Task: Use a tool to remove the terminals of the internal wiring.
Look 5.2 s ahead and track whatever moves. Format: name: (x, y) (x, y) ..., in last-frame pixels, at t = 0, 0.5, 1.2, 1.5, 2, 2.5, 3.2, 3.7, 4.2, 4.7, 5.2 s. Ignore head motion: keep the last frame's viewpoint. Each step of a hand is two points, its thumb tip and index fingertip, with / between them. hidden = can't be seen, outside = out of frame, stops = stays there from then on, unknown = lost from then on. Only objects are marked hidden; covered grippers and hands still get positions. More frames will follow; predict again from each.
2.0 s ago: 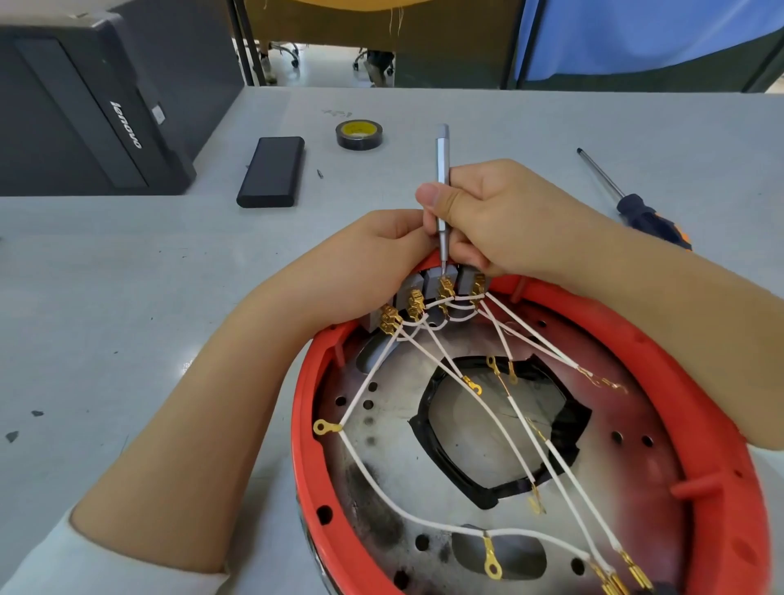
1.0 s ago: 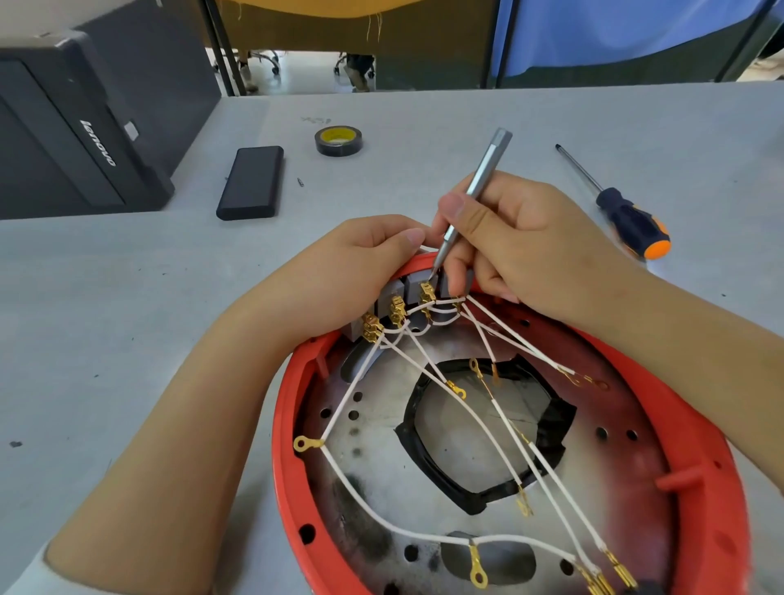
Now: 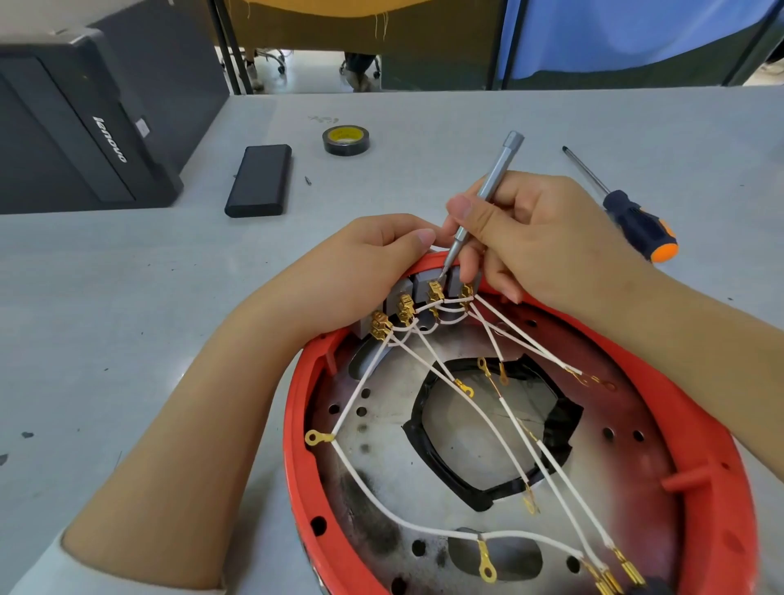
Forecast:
silver precision screwdriver: (480, 204) (482, 205) (482, 205) (482, 203) (479, 217) (456, 195) (478, 187) (459, 199) (473, 185) (439, 199) (460, 189)
right hand: (449, 192)/(446, 228) (449, 197)/(445, 229) (450, 198)/(446, 230) (448, 197)/(443, 226) (430, 221)/(446, 238) (423, 198)/(432, 226) (445, 176)/(446, 218) (428, 189)/(431, 230) (439, 184)/(437, 222) (405, 189)/(418, 237) (426, 184)/(427, 222)

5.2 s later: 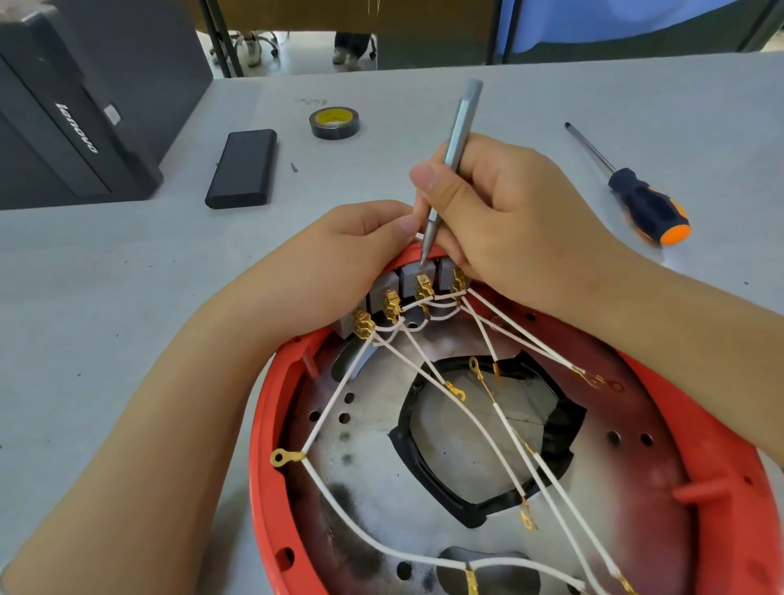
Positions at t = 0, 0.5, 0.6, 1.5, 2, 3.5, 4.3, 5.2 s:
silver precision screwdriver: (448, 169) (435, 180) (434, 180) (439, 180) (436, 179) (434, 172) (467, 186) (457, 179)
round red cooker base with wiring: (508, 454) (511, 455) (510, 455) (511, 454) (511, 453) (489, 425) stops
left hand: (424, 213)/(454, 240) (425, 204)/(453, 246) (425, 204)/(450, 248) (423, 211)/(452, 239) (420, 210)/(452, 239) (406, 204)/(418, 244) (408, 205)/(430, 241) (408, 206)/(428, 238)
right hand: (410, 166)/(413, 208) (398, 172)/(405, 218) (396, 172)/(404, 217) (404, 169)/(410, 220) (400, 170)/(413, 220) (406, 150)/(401, 202) (414, 190)/(431, 224) (400, 187)/(426, 218)

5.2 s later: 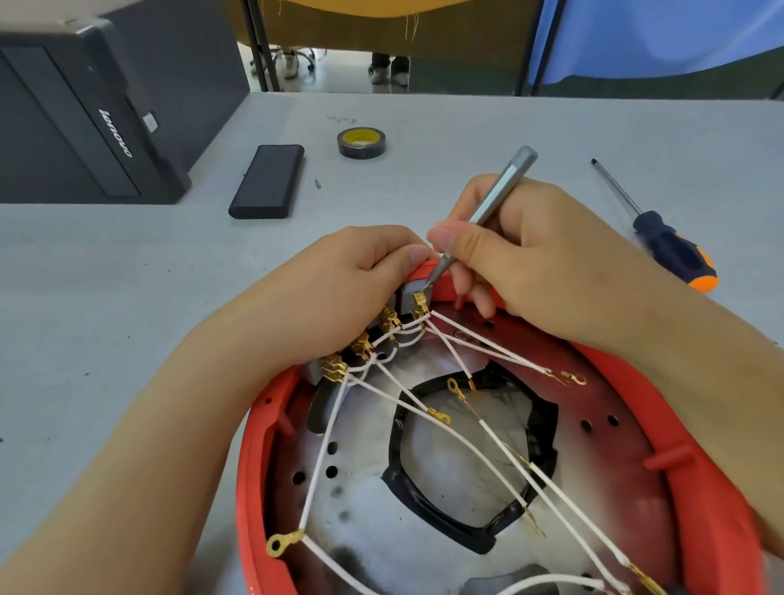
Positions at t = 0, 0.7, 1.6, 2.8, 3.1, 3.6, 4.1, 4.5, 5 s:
silver precision screwdriver: (479, 217) (479, 215) (469, 214) (452, 210) (447, 207) (421, 206) (454, 202) (440, 205) (451, 207)
right hand: (421, 220)/(445, 253) (434, 206)/(437, 242) (427, 204)/(424, 239) (415, 206)/(410, 245) (405, 207)/(407, 242) (383, 200)/(394, 245) (417, 194)/(419, 239) (406, 195)/(409, 249) (416, 193)/(418, 245)

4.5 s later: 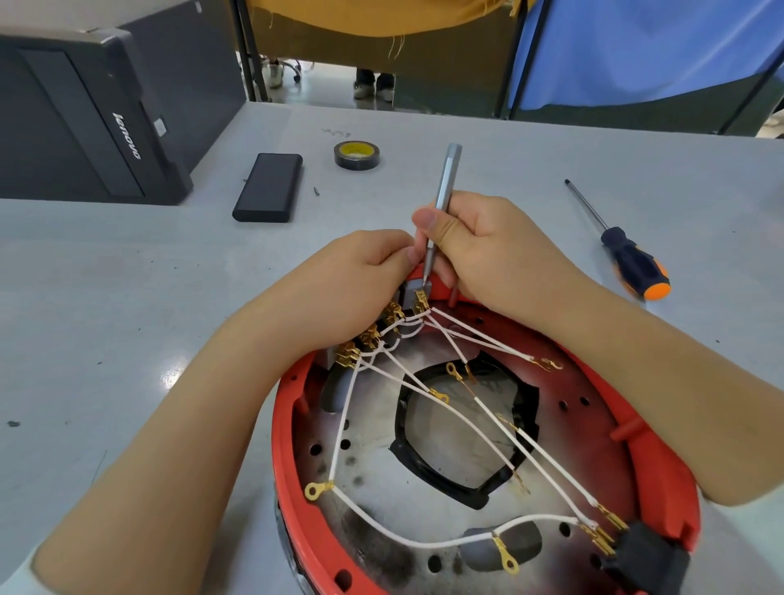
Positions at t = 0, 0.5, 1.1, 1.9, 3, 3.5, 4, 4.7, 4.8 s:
silver precision screwdriver: (440, 212) (449, 215) (427, 211) (444, 210) (493, 162) (450, 247) (490, 261) (515, 234) (514, 226)
left hand: (424, 238)/(430, 271) (421, 240)/(429, 275) (415, 240)/(435, 270) (420, 238)/(432, 269) (411, 235)/(438, 241) (397, 238)/(417, 254) (409, 247)/(433, 260) (425, 255)/(447, 258) (425, 255)/(447, 260)
right hand: (410, 203)/(412, 250) (419, 201)/(420, 246) (399, 201)/(406, 248) (415, 200)/(417, 243) (460, 157)/(439, 172) (393, 263)/(387, 241) (437, 265)/(441, 269) (468, 199)/(486, 237) (452, 199)/(493, 236)

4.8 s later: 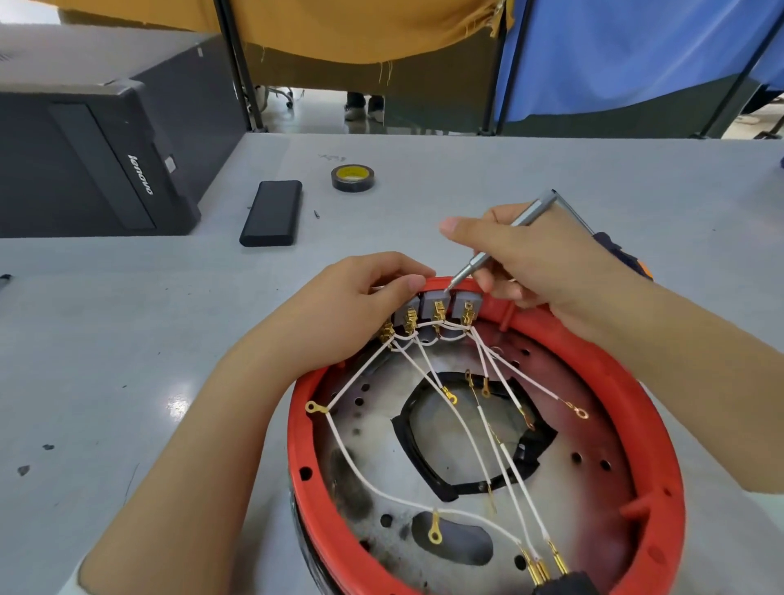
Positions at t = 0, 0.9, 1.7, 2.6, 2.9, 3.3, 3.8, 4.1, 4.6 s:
silver precision screwdriver: (501, 239) (488, 249) (481, 242) (482, 240) (470, 254) (487, 236) (458, 244) (468, 240) (472, 249)
round red cooker base with wiring: (484, 444) (482, 447) (482, 444) (483, 444) (483, 445) (484, 446) (490, 445) (506, 439) (501, 461)
left hand: (421, 270)/(443, 273) (422, 269)/(443, 276) (419, 268)/(440, 273) (420, 268)/(441, 269) (420, 268)/(442, 271) (417, 267)/(440, 272) (407, 261)/(437, 281) (416, 275)/(434, 272) (426, 270)/(449, 296)
right hand: (443, 218)/(482, 249) (428, 228)/(473, 264) (448, 186)/(455, 263) (459, 185)/(452, 261) (438, 203)/(446, 278) (458, 188)/(454, 261) (425, 200)/(436, 264) (439, 189)/(445, 256) (437, 200)/(449, 269)

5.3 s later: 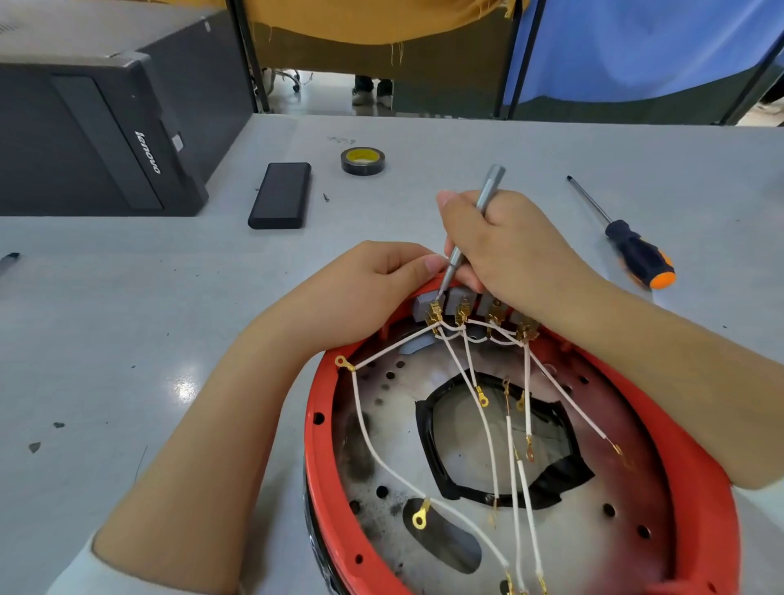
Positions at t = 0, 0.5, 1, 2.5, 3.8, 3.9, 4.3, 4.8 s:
left hand: (442, 251)/(460, 281) (442, 250)/(463, 280) (435, 249)/(441, 288) (438, 247)/(465, 278) (437, 248)/(445, 283) stops
right hand: (440, 188)/(458, 251) (445, 183)/(455, 248) (409, 193)/(438, 249) (446, 194)/(464, 252) (429, 194)/(448, 250) (421, 195)/(441, 253) (429, 187)/(444, 249) (426, 186)/(439, 248)

